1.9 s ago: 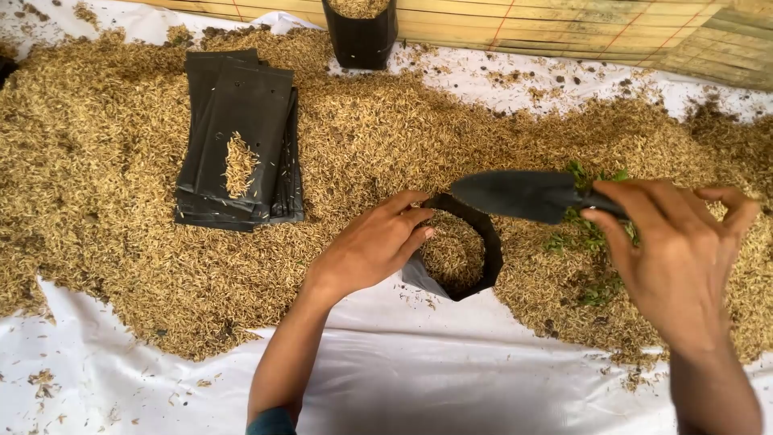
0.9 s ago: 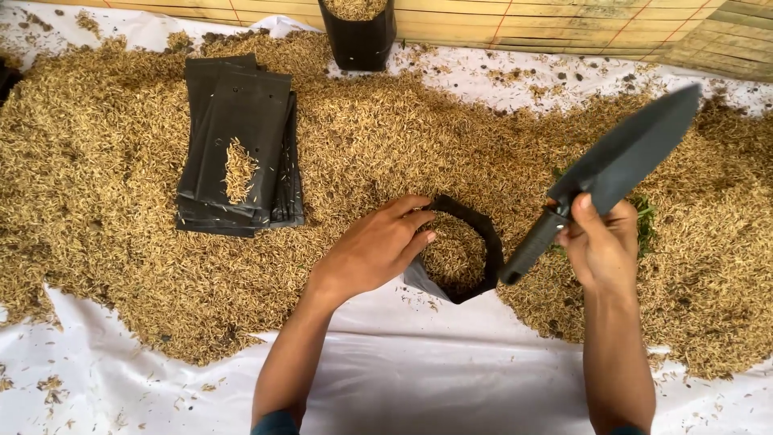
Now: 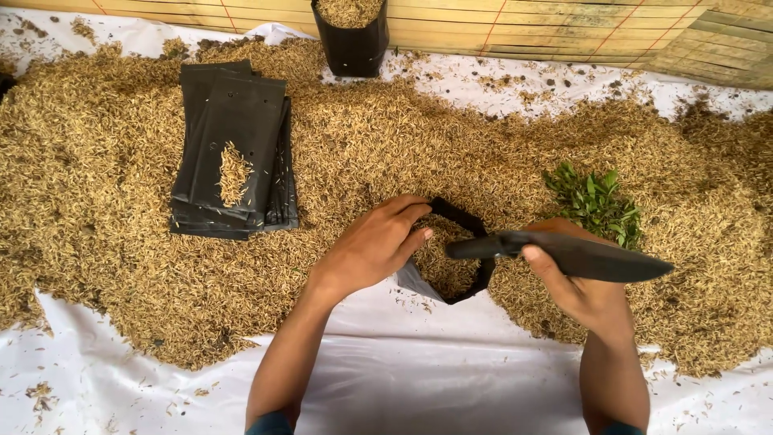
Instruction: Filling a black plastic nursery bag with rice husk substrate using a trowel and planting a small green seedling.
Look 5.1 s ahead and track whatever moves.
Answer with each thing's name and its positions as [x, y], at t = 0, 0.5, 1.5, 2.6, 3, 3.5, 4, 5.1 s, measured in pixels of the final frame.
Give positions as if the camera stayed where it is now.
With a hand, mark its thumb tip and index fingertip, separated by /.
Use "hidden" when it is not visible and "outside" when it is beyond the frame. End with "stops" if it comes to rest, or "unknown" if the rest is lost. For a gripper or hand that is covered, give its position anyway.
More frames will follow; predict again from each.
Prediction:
black garden trowel: [550, 251] [524, 246] [541, 249] [538, 245] [509, 256] [505, 269] [506, 285] [536, 284]
left hand: [420, 234]/[424, 214] [422, 228]/[423, 192] [420, 227]/[435, 220] [422, 222]/[429, 210] [423, 220]/[433, 212] [420, 220]/[431, 213] [423, 222]/[430, 212] [437, 227]/[437, 209]
right hand: [523, 244]/[514, 245] [511, 238]/[513, 241] [523, 241]/[524, 246] [525, 235]/[524, 239] [506, 250]/[500, 245] [499, 263]/[494, 262] [491, 281]/[488, 281] [521, 282]/[520, 280]

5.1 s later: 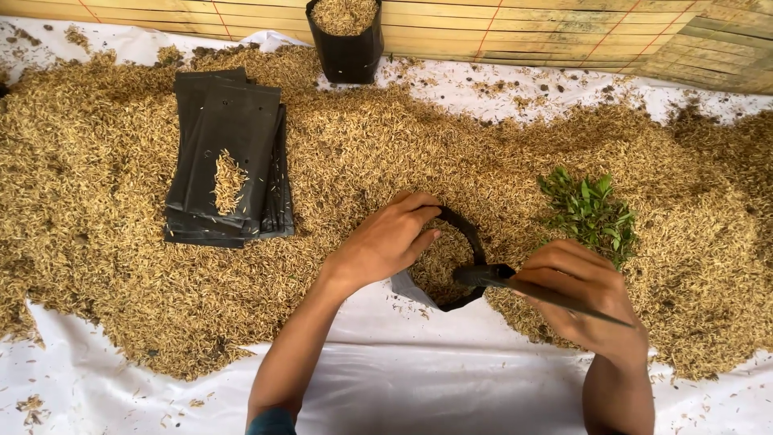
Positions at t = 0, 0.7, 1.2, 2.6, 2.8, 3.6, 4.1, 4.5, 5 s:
black garden trowel: [531, 291] [526, 273] [504, 279] [497, 258] [494, 260] [527, 275] [531, 289] [516, 306] [503, 321]
left hand: [433, 234]/[433, 216] [429, 231]/[441, 217] [420, 226]/[430, 212] [415, 226]/[428, 213] [416, 226]/[428, 213] [417, 229]/[428, 215] [424, 227]/[426, 216] [425, 231]/[426, 216] [419, 232]/[430, 217]
right hand: [517, 289]/[515, 287] [514, 269]/[511, 265] [494, 273]/[490, 270] [493, 254]/[484, 247] [489, 255]/[482, 248] [512, 267]/[512, 269] [509, 287]/[511, 288] [492, 301]/[494, 298] [480, 305]/[483, 299]

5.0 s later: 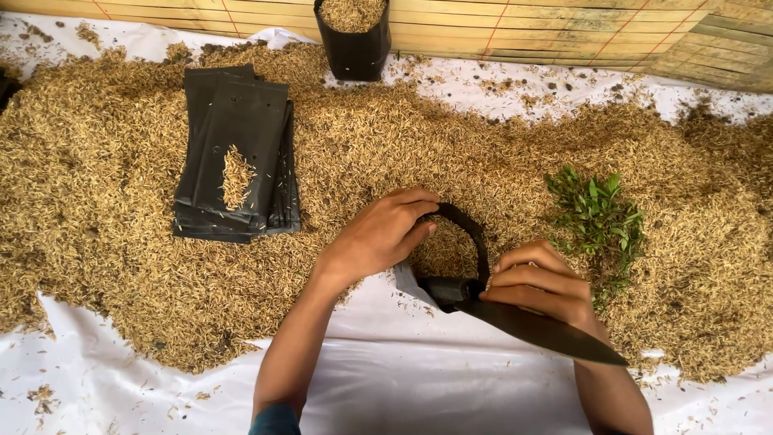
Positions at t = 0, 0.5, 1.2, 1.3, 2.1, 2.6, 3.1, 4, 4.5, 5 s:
black garden trowel: [507, 318] [479, 318] [479, 308] [480, 302] [496, 273] [491, 300] [507, 317] [502, 287] [525, 282] [529, 258]
right hand: [484, 301]/[487, 296] [463, 300]/[464, 295] [461, 285]/[461, 278] [463, 279]/[462, 272] [485, 259]/[481, 249] [469, 284]/[469, 281] [483, 297]/[487, 294] [486, 275]/[486, 270] [511, 275]/[512, 273] [520, 254]/[520, 252]

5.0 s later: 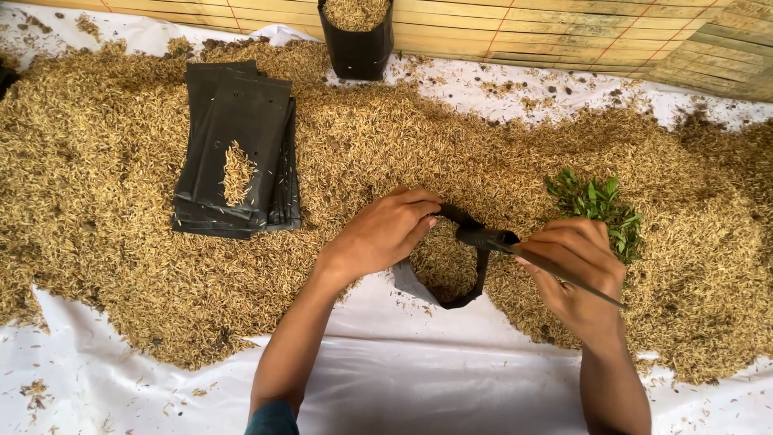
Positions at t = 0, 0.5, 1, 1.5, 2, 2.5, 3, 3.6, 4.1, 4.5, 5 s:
black garden trowel: [529, 257] [509, 254] [578, 131] [552, 124] [508, 125] [542, 131] [515, 211] [553, 207] [543, 133] [516, 137] [531, 137]
right hand: [520, 253]/[520, 252] [463, 273]/[469, 240] [549, 191]/[554, 150] [584, 141]/[571, 122] [524, 135]/[519, 127] [560, 133]/[561, 130] [548, 201]/[534, 198] [590, 201]/[576, 180] [553, 133]/[565, 143] [533, 146]/[532, 141] [549, 138]/[551, 137]

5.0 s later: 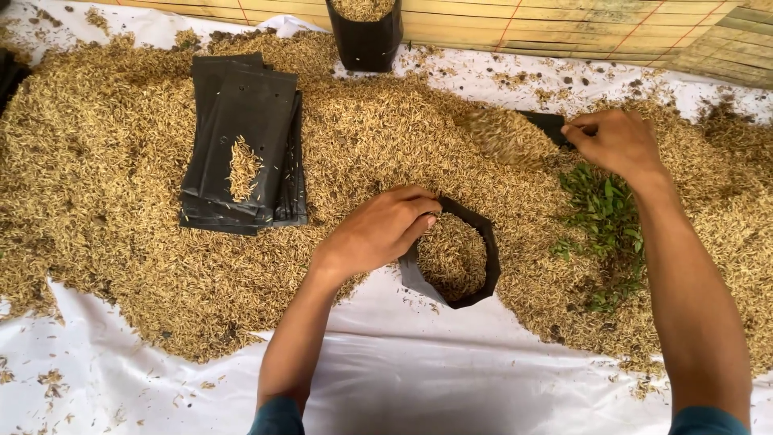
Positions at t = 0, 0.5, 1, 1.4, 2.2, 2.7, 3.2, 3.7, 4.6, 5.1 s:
black garden trowel: [546, 128] [539, 171] [526, 240] [534, 205] [570, 240] [569, 255] [552, 251] [570, 259] [576, 301] [586, 260]
left hand: [431, 218]/[436, 213] [430, 216]/[431, 211] [431, 218]/[434, 211] [431, 219]/[429, 220] [427, 221]/[436, 215] [430, 221]/[439, 213] [432, 223]/[441, 215] [434, 227]/[432, 225] [427, 274]/[428, 266] [445, 229]/[445, 207]
right hand: [565, 129]/[568, 129] [571, 169]/[565, 159] [564, 215]/[571, 208] [574, 219]/[578, 210] [538, 240]/[537, 237] [532, 239]/[532, 244] [519, 235]/[523, 244] [533, 258]/[546, 241] [534, 297]/[544, 296] [547, 262]/[556, 249]

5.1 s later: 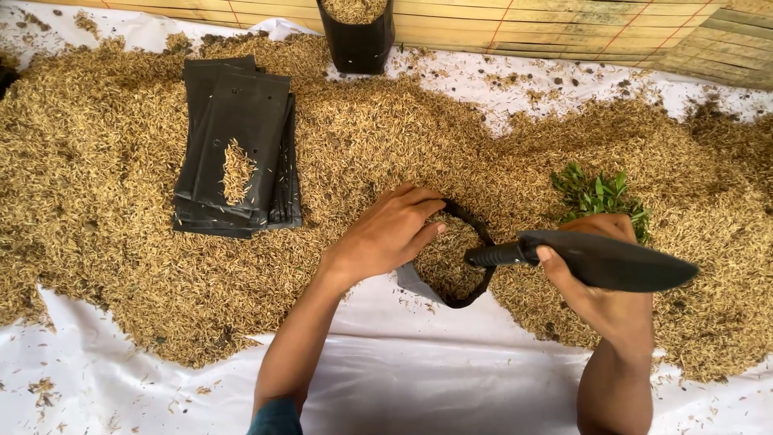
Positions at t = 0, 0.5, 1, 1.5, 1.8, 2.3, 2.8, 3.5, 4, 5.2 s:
black garden trowel: [575, 256] [559, 246] [526, 251] [518, 271] [546, 278] [526, 246] [535, 155] [509, 116] [496, 120] [446, 105]
left hand: [438, 229]/[437, 207] [435, 225]/[439, 213] [424, 217]/[429, 213] [423, 219]/[428, 211] [423, 220]/[428, 210] [427, 223]/[430, 213] [426, 223]/[425, 216] [422, 224]/[427, 217] [423, 224]/[425, 217] [425, 225]/[416, 227]
right hand: [538, 259]/[547, 246] [528, 241]/[536, 238] [507, 235]/[507, 237] [495, 257]/[496, 258] [514, 268]/[520, 269] [472, 270]/[479, 235] [547, 208]/[553, 176] [534, 133]/[523, 117] [524, 132]/[516, 121] [494, 106]/[461, 96]

